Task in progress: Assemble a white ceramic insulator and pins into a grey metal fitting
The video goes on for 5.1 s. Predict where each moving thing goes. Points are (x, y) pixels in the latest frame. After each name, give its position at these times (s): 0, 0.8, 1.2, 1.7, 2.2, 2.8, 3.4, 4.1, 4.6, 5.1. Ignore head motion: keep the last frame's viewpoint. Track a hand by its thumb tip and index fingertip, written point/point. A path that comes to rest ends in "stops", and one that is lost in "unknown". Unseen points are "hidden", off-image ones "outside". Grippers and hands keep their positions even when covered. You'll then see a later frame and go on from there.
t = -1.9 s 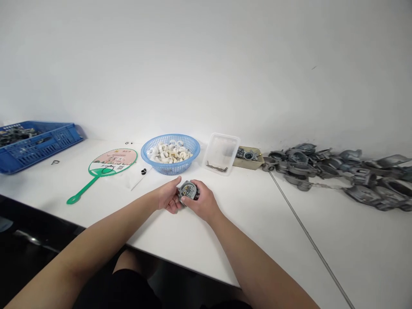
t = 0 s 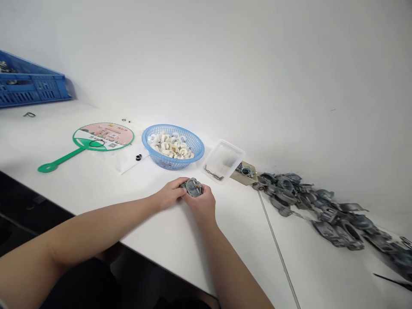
white ring-shaped insulator: hidden hidden hidden hidden hidden (186, 144) (192, 132) (205, 187) (201, 188) (200, 187)
left hand: (188, 188)/(192, 180) (193, 199)/(188, 175) (193, 195)/(190, 181) (197, 197)/(193, 180) (198, 196)/(194, 180) (199, 195)/(195, 179) (200, 197)/(196, 179) (194, 198)/(192, 181) stops
right hand: (183, 191)/(196, 186) (194, 184)/(190, 189) unknown

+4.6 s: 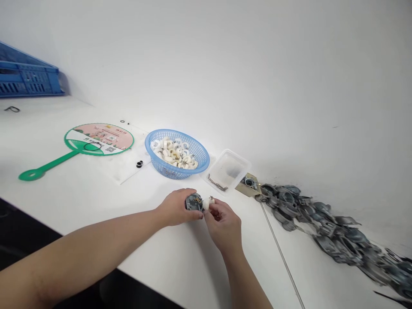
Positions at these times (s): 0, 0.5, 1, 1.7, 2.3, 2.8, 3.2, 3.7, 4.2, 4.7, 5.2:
white ring-shaped insulator: (208, 203) (207, 201) (198, 197) (196, 197) (191, 197) (193, 199) (193, 202) (194, 203) stops
left hand: (202, 215)/(198, 194) (202, 215)/(198, 193) (201, 215)/(198, 194) (198, 213)/(197, 196) (196, 213)/(198, 195) (197, 212)/(199, 197) (195, 218)/(200, 200) (195, 223)/(201, 205) (195, 223)/(203, 203) (197, 215)/(200, 198) (195, 217)/(198, 201)
right hand: (208, 210)/(205, 209) (206, 209)/(205, 207) (197, 199)/(199, 199) (193, 202)/(194, 203) (189, 201)/(188, 190) (195, 206)/(196, 188) (194, 209)/(198, 189) (197, 210)/(200, 187) (197, 212)/(200, 193) (197, 214)/(202, 191) (197, 214)/(204, 192)

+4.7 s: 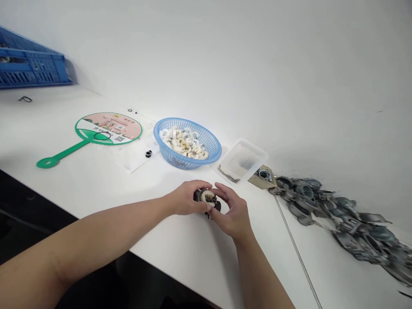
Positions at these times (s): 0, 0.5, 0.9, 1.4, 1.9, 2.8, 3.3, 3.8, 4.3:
right hand: (209, 206)/(215, 183) (210, 206)/(217, 184) (211, 206)/(215, 186) (211, 207)/(215, 185) (213, 207)/(215, 186) (214, 206)/(217, 186) (233, 195)/(235, 182) (232, 175)/(229, 170) (223, 173)/(221, 172)

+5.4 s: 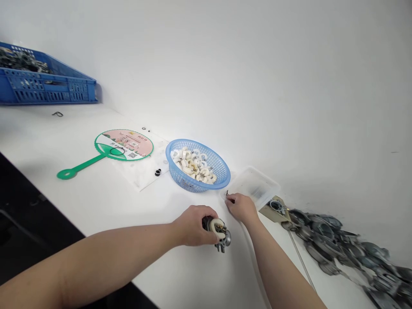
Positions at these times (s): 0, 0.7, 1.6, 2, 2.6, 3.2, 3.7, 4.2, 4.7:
small metal pin: hidden hidden hidden hidden (228, 195) (224, 245) (224, 244) (225, 242) (225, 239)
right hand: (228, 200)/(225, 201) (227, 199)/(228, 202) (229, 200)/(228, 202) (230, 202)/(226, 201) (234, 199)/(232, 199) (227, 246)/(227, 246) (225, 240)/(229, 244) (226, 239)/(229, 244) (227, 239)/(231, 236)

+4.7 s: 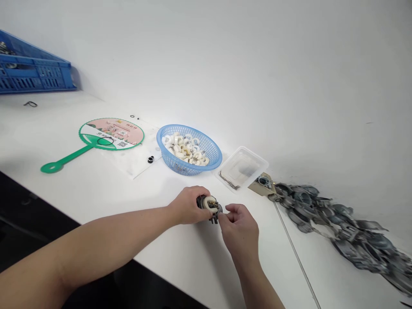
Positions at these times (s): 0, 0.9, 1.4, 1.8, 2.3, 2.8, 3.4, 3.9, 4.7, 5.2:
right hand: (221, 213)/(225, 210) (221, 212)/(223, 211) (218, 211)/(218, 216) (216, 212)/(218, 210) (216, 212)/(216, 202) stops

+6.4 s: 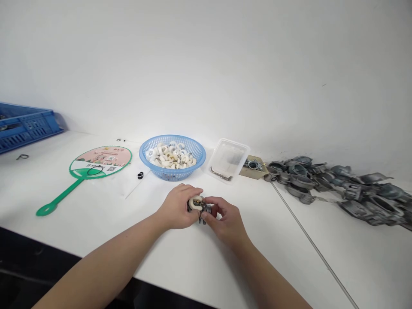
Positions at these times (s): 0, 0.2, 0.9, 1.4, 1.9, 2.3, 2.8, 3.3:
left hand: (195, 210)/(204, 192) (197, 211)/(205, 191) (198, 213)/(205, 196) (199, 212)/(198, 198) stops
right hand: (204, 212)/(203, 201) (204, 212)/(203, 202) (205, 213)/(203, 203) (205, 212)/(204, 202) (205, 211)/(207, 198) (206, 211)/(207, 202) (205, 208)/(208, 196) (205, 209)/(208, 194)

